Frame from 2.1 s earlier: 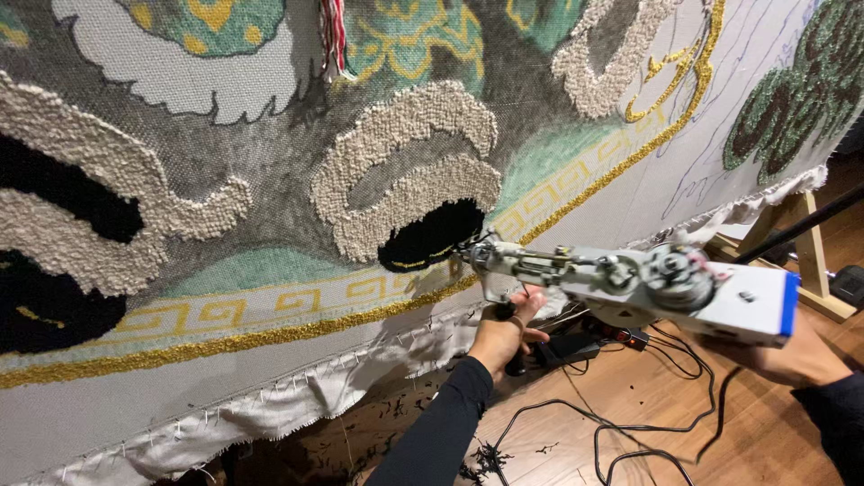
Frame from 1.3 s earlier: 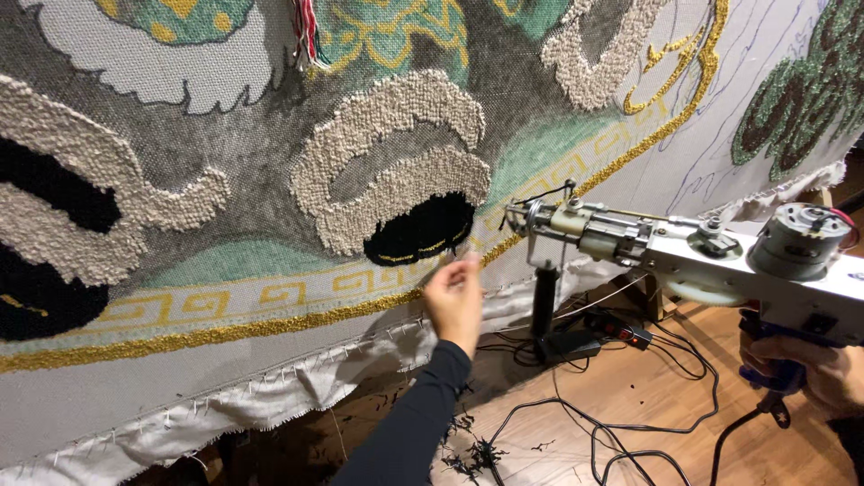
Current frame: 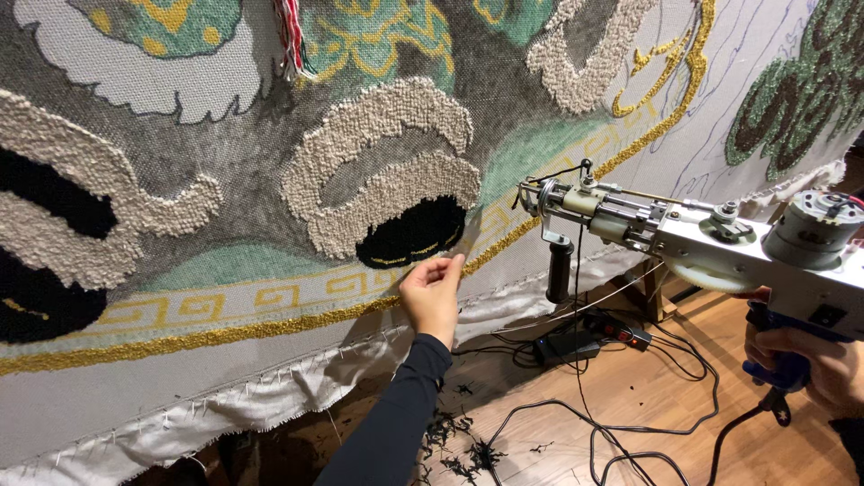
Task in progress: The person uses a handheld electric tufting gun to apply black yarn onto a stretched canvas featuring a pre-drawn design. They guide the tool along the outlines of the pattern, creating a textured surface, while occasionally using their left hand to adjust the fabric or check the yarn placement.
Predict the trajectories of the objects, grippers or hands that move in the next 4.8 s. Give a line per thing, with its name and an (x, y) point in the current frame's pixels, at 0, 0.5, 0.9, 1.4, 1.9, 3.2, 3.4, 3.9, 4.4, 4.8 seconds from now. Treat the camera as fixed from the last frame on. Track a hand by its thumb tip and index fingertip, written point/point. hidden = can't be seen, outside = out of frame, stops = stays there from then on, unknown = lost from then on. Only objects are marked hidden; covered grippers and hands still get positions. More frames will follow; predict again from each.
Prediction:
electric tufting gun with blue handle: (729, 257) (716, 260) (710, 259) (714, 259) (708, 258) (741, 258) (748, 264) (758, 246) (764, 258) (723, 267)
left hand: (459, 258)/(456, 261) (443, 254)/(445, 251) (457, 257)/(457, 255) (472, 257)/(472, 257) (471, 256)/(476, 255) (443, 251)/(420, 279) (445, 251)/(421, 275) (457, 319)/(439, 258) (602, 332)/(542, 268) (600, 282)/(593, 280)
right hand: (749, 337)/(739, 314) (749, 333)/(730, 298) (744, 336)/(730, 301) (748, 335)/(751, 336) (743, 335)/(745, 336) (803, 347)/(778, 347) (792, 351)/(762, 316) (802, 331)/(776, 320) (824, 351)/(779, 320) (786, 346)/(760, 346)

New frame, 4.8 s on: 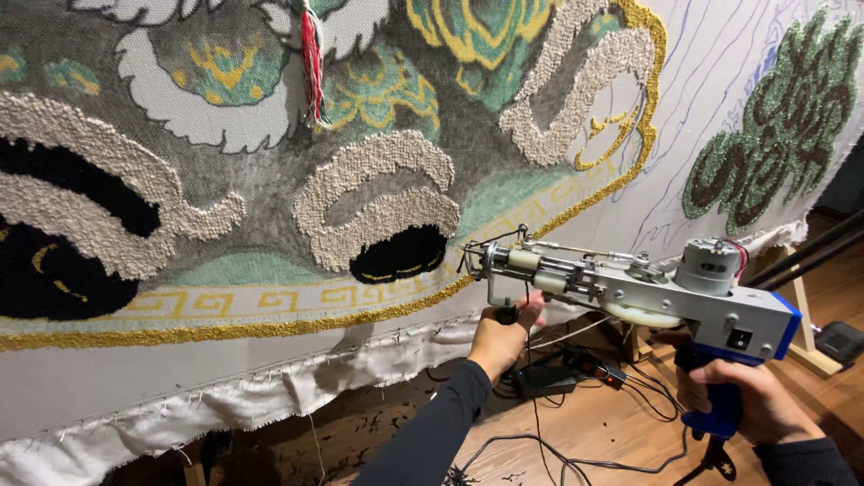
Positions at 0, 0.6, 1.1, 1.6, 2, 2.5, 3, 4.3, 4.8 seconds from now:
electric tufting gun with blue handle: (648, 297) (652, 266) (536, 210) (465, 215) (468, 227) (493, 242) (534, 288) (481, 292) (470, 292)
black yarn strand: (531, 364) (531, 364) (511, 324) (432, 329) (385, 328) (64, 394) stops
left hand: (543, 303)/(543, 303) (521, 281)/(531, 282) (411, 248)/(422, 252) (339, 255)/(358, 254) (331, 254)/(352, 256) (366, 267)/(382, 263) (413, 290)/(424, 293) (390, 302)/(401, 313) (384, 296)/(387, 318)
right hand: (703, 370)/(687, 371) (597, 345)/(580, 339) (625, 468)/(649, 464) (725, 235)/(715, 256) (746, 63)/(733, 71) (631, 342)/(539, 336) (584, 342)/(560, 347) (511, 338)/(504, 360) (491, 336)/(494, 358)

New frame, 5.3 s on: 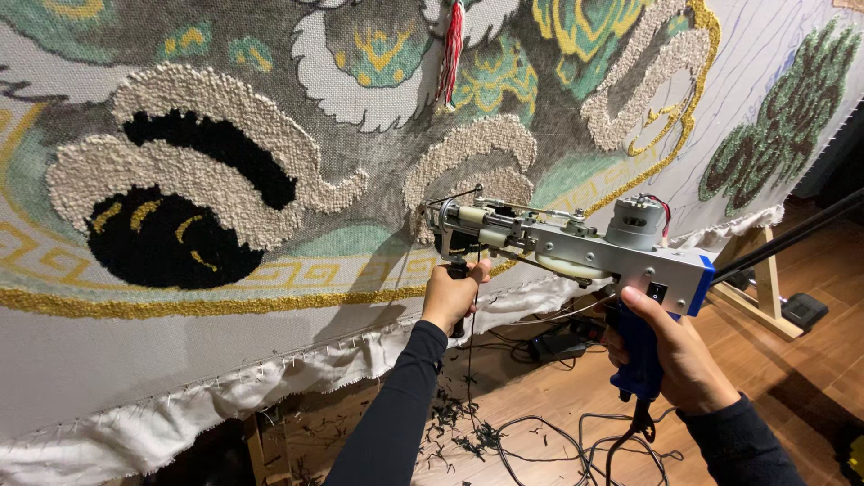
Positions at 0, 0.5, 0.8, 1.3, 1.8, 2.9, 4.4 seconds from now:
electric tufting gun with blue handle: (587, 257) (559, 250) (535, 251) (525, 252) (523, 247) (583, 247) (611, 248)
left hand: (487, 260)/(481, 279) (466, 248)/(464, 268) (460, 250)/(450, 260) (450, 241)/(443, 258) (445, 238)/(435, 254) (486, 251)/(492, 247) (497, 272)/(497, 282)
right hand: (629, 293)/(622, 311) (594, 293)/(583, 310) (561, 301)/(558, 312) (545, 302)/(541, 316) (543, 300)/(539, 314) (635, 295)/(614, 304) (666, 295)/(619, 300)

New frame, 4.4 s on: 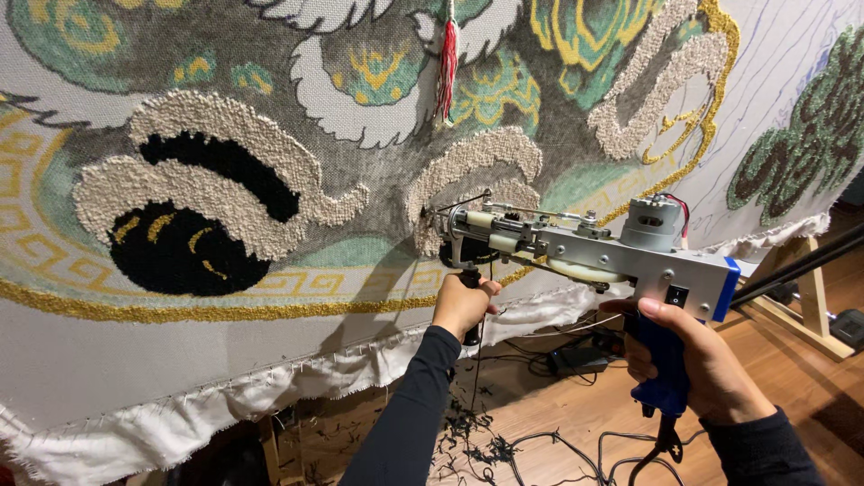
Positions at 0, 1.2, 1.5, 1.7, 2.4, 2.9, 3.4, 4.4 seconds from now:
electric tufting gun with blue handle: (599, 258) (523, 263) (518, 267) (516, 269) (522, 266) (520, 258) (526, 258) (525, 251)
left hand: (493, 281)/(493, 291) (452, 257)/(448, 272) (441, 255)/(430, 277) (441, 253)/(430, 277) (444, 248)/(437, 271) (446, 243)/(441, 265) (449, 242)/(444, 262) (448, 237)/(442, 257)
right hand: (647, 304)/(604, 309) (538, 315)/(542, 322) (529, 317)/(524, 334) (528, 318)/(521, 335) (528, 314)/(524, 332) (529, 311)/(527, 329) (534, 307)/(530, 324) (532, 300)/(526, 321)

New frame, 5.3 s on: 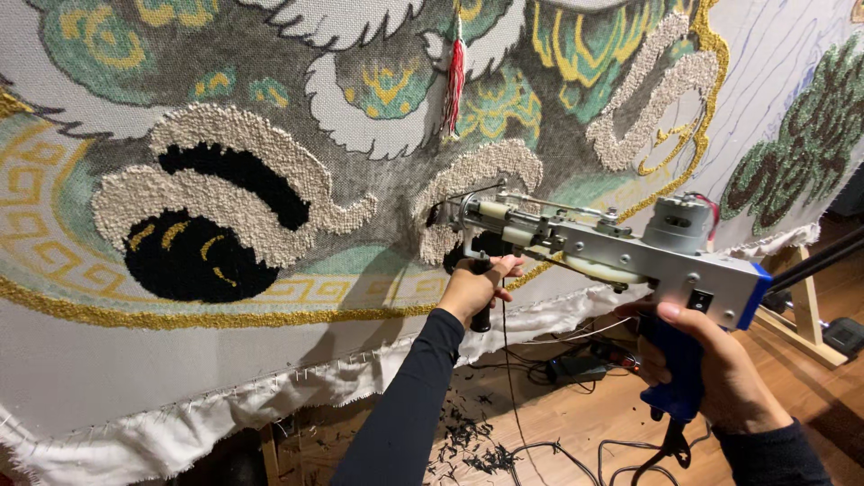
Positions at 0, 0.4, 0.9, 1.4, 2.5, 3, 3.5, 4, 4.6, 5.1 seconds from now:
electric tufting gun with blue handle: (618, 255) (626, 265) (593, 271) (577, 268) (534, 263) (537, 261) (540, 261) (556, 260) (631, 266) (672, 257)
left hand: (508, 258)/(519, 262) (517, 274)/(518, 274) (499, 278)/(502, 283) (490, 275)/(489, 276) (459, 257)/(457, 268) (459, 254)/(450, 264) (461, 250)/(458, 265) (480, 260)/(475, 253) (538, 278)/(523, 272) (554, 268)/(553, 269)
right hand: (668, 303)/(636, 328) (674, 319)/(633, 333) (636, 313)/(620, 339) (614, 311)/(592, 327) (548, 312)/(541, 329) (550, 307)/(546, 328) (555, 306)/(549, 328) (580, 306)/(574, 337) (682, 319)/(660, 341) (732, 315)/(680, 314)

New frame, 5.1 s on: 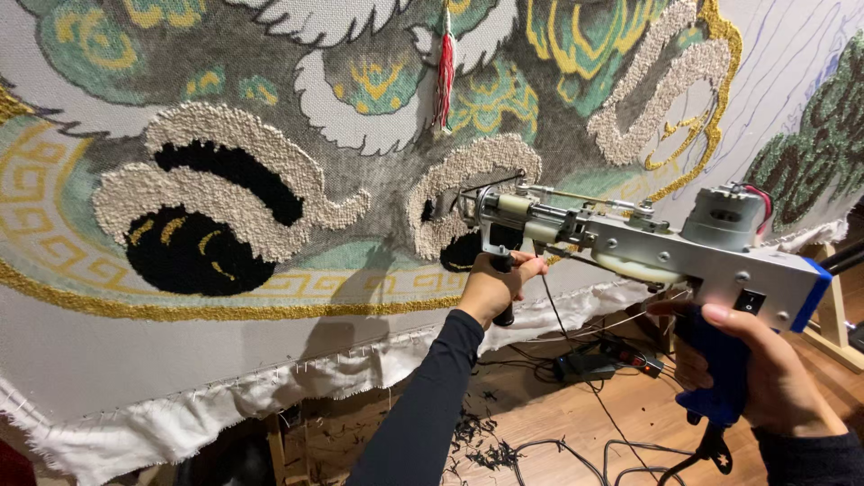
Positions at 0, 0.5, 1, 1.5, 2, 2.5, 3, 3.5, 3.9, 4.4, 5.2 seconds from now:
electric tufting gun with blue handle: (653, 252) (637, 264) (632, 261) (605, 266) (590, 266) (587, 262) (601, 265) (628, 240) (571, 203) (564, 207) (545, 221)
black yarn strand: (560, 324) (560, 324) (560, 324) (560, 324) (560, 324) (560, 324) (560, 324) (560, 324) (552, 308) (531, 285) (454, 316)
left hand: (539, 263)/(540, 263) (482, 269)/(476, 269) (431, 222)/(420, 220) (429, 242)/(425, 244) (478, 287)/(473, 276) (508, 277)/(513, 279) (516, 284)/(518, 288) (510, 263)/(512, 260) (459, 244)/(460, 238) (447, 235)/(448, 227) (433, 244)/(434, 237)
right hand: (708, 310)/(659, 309) (689, 313)/(650, 320) (681, 311)/(640, 319) (654, 311)/(651, 346) (635, 309)/(603, 325) (630, 307)/(607, 329) (665, 312)/(629, 323) (599, 335)/(576, 313) (697, 424)/(718, 446) (820, 166)/(777, 173) (637, 280)/(593, 264)

